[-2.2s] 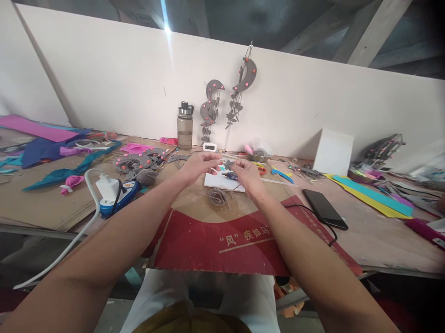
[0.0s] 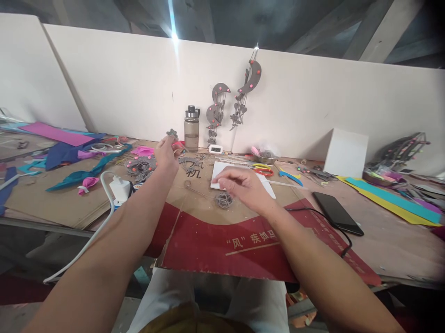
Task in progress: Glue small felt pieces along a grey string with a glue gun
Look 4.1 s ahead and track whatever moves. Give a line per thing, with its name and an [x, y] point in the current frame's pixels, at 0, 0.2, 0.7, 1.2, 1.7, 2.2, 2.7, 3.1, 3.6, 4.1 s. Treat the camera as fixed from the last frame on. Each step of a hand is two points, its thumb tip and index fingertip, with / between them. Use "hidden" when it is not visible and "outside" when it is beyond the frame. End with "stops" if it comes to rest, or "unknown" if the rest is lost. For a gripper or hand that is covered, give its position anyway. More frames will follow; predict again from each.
small grey felt star: [172, 135] [178, 136] [193, 139] [204, 146] [211, 148] [211, 149] [211, 149] [211, 148] [207, 148] hidden
blue glue gun: [237, 179] [237, 179] [245, 179] [248, 150] [238, 153] [236, 155] [236, 155] [236, 156] [247, 157] [241, 178]
left hand: [176, 136]/[175, 139] [179, 139]/[179, 142] [195, 141]/[193, 144] [207, 149]/[204, 152] [213, 153]/[210, 157] [216, 155]/[211, 160] [216, 154]/[211, 159] [215, 155]/[210, 160] [210, 153]/[205, 158] unknown
right hand: [220, 182]/[213, 187] [216, 189]/[216, 201] [250, 188]/[254, 188] [244, 164]/[246, 156] [236, 168]/[236, 162] [235, 170]/[235, 162] [235, 170]/[234, 164] [234, 170]/[233, 163] [241, 166]/[245, 163] [245, 170]/[248, 173]

